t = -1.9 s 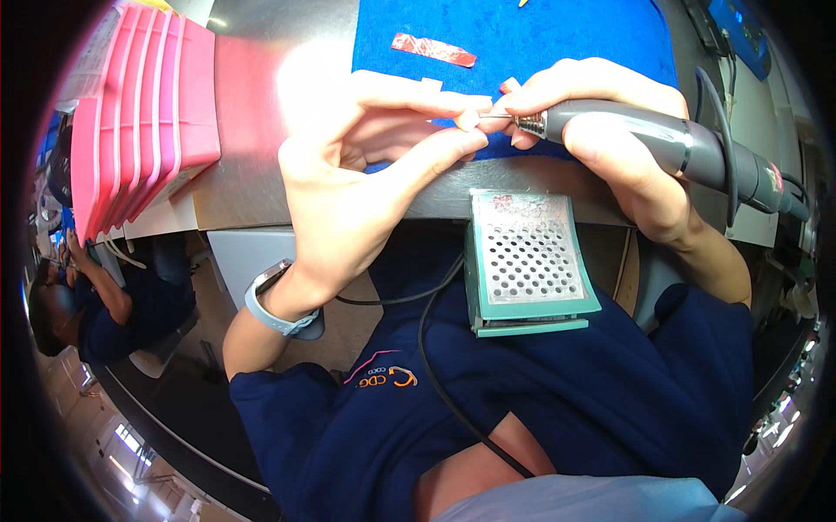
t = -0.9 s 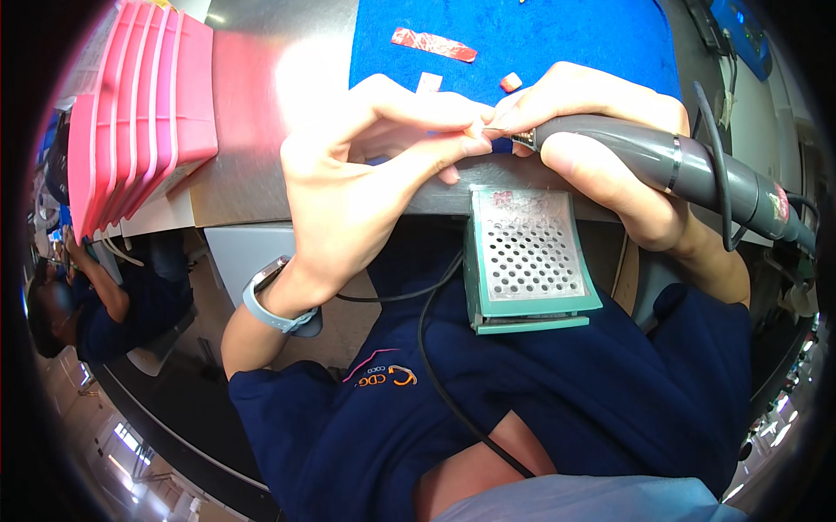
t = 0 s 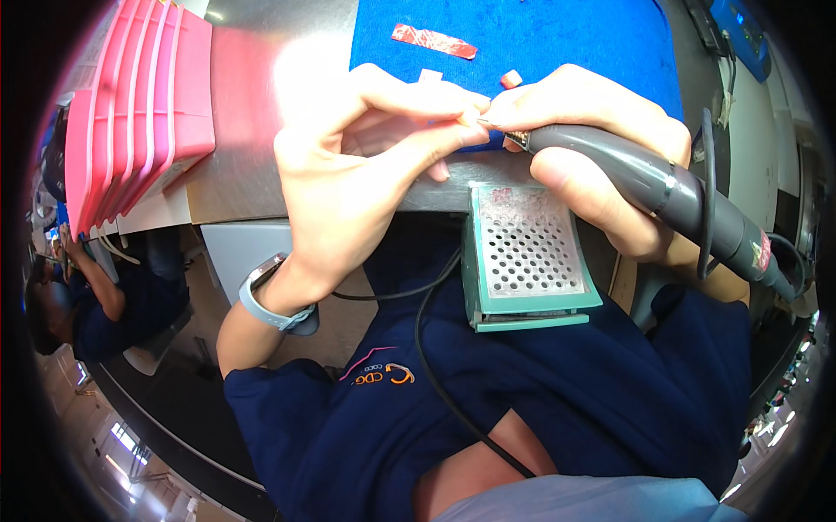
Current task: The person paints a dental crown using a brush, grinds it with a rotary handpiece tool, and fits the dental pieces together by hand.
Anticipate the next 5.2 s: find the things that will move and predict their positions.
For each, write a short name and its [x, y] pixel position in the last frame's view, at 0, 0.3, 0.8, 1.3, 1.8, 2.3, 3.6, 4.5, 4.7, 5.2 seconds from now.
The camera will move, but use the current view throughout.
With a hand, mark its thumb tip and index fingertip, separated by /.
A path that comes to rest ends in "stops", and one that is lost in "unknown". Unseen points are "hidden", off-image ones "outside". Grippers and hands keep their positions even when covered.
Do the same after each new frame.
gray rotary handpiece: [657, 185] [654, 188] [652, 193] [653, 188] [653, 190] [655, 184] [670, 152] [663, 156] stops
right hand: [559, 177]/[504, 123] [558, 180]/[505, 122] [557, 185]/[507, 122] [561, 179]/[508, 120] [556, 181]/[505, 123] [563, 176]/[506, 121] [594, 146]/[538, 91] [576, 151]/[532, 104] stops

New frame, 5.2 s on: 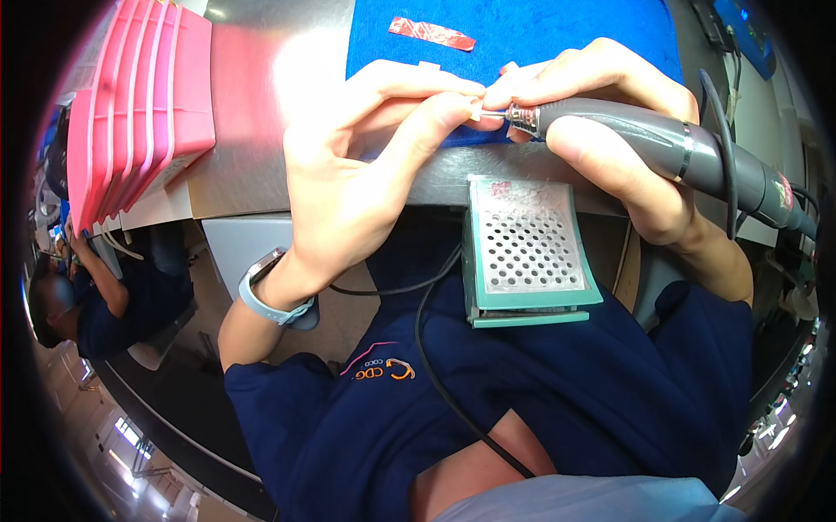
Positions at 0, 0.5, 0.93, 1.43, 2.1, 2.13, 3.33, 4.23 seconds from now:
gray rotary handpiece: [662, 145] [665, 151] [659, 139] [656, 160] [655, 146] stops
left hand: [449, 109]/[460, 85] [450, 106]/[456, 84] [447, 103]/[457, 81] [449, 108]/[459, 84] [450, 108]/[460, 85] [451, 109]/[461, 84] [458, 120]/[467, 105] [448, 113]/[458, 95]
right hand: [571, 144]/[527, 98] [569, 145]/[528, 96] [571, 137]/[520, 84] [558, 152]/[517, 96] [553, 142]/[512, 92] [553, 141]/[513, 89] [561, 140]/[518, 102] [548, 138]/[511, 107]

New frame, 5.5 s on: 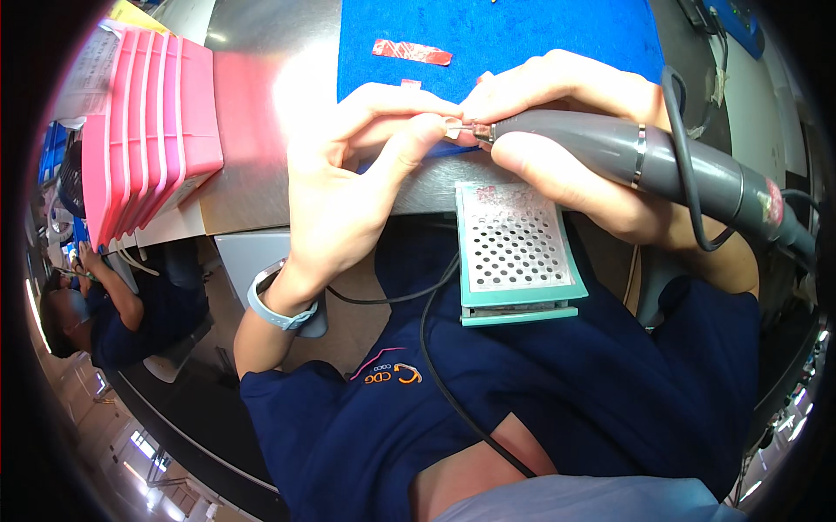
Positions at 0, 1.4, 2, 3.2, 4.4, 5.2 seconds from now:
gray rotary handpiece: [630, 153] outside stops
small white dental crown: [452, 128] [426, 94] [462, 124] [470, 138] [471, 155] [463, 133]
small pink tooth die: [485, 77] [483, 81] [480, 123] [481, 143] [482, 160] [475, 140]
left hand: [431, 129]/[440, 108] [418, 103]/[421, 75] [440, 141]/[444, 107] [434, 156]/[447, 112] [454, 177]/[455, 125] [456, 163]/[466, 106]
right hand: [519, 153]/[478, 119] [508, 87]/[498, 73] [501, 147]/[482, 106] [487, 162]/[455, 136] [483, 187]/[431, 169] [488, 160]/[451, 141]

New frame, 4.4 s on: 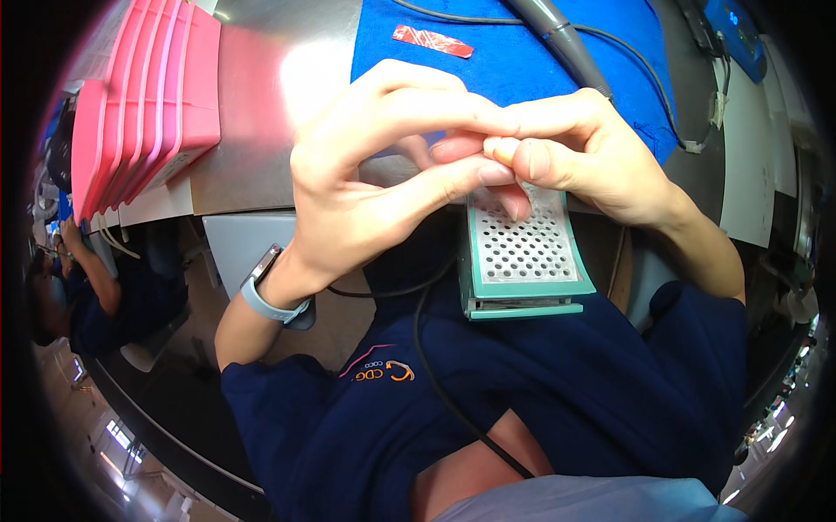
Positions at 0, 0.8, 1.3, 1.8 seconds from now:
small white dental crown: [492, 146] [485, 125] [488, 129] [492, 114]
small pink tooth die: [506, 151] [495, 132] [496, 139] [492, 124]
left hand: [469, 168]/[480, 115] [474, 153]/[489, 98] [480, 149]/[506, 103] [484, 132]/[515, 93]
right hand: [510, 177]/[448, 158] [508, 153]/[470, 132] [504, 160]/[458, 135] [501, 130]/[463, 136]

